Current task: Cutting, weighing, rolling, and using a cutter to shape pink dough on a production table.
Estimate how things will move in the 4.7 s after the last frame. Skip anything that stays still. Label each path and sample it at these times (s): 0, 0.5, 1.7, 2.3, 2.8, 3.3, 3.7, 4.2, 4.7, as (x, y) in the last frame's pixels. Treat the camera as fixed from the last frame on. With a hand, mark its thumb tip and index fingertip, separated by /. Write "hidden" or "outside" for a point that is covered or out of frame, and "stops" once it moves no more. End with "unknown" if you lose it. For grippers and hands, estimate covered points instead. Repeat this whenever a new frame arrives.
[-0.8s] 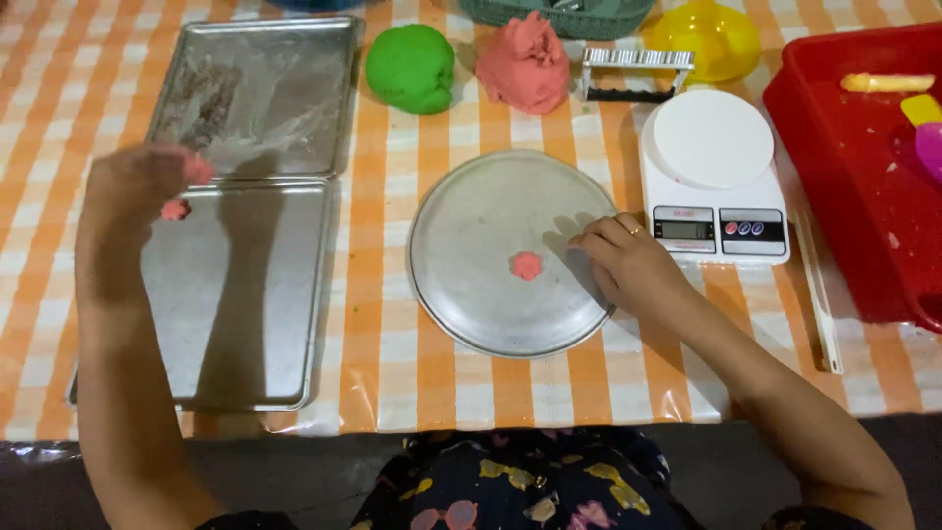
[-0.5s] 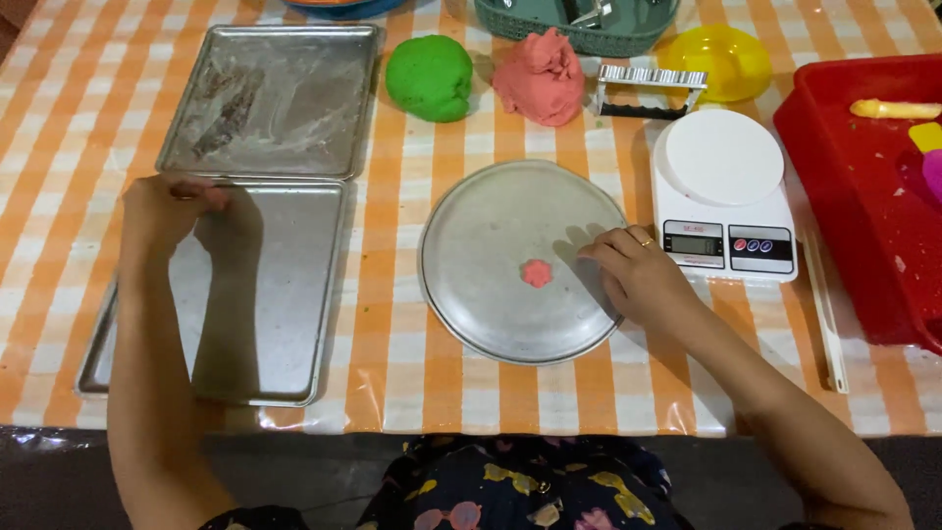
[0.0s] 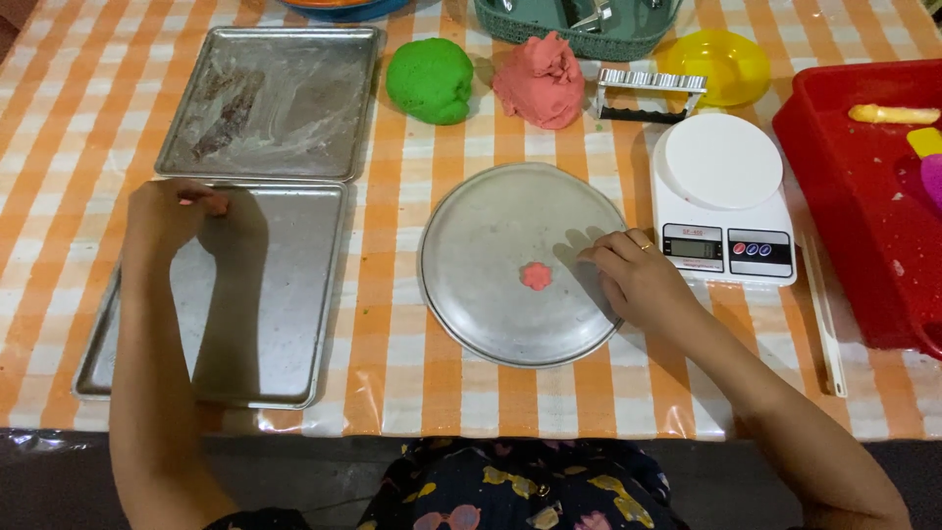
left hand: (213, 204)/(220, 201) (186, 208)/(196, 194) (218, 209)/(222, 203) (224, 198)/(194, 225) (180, 208)/(190, 199) (210, 211)/(225, 199) (217, 199)/(218, 193) (220, 195)/(238, 179) (529, 285)/(529, 281)

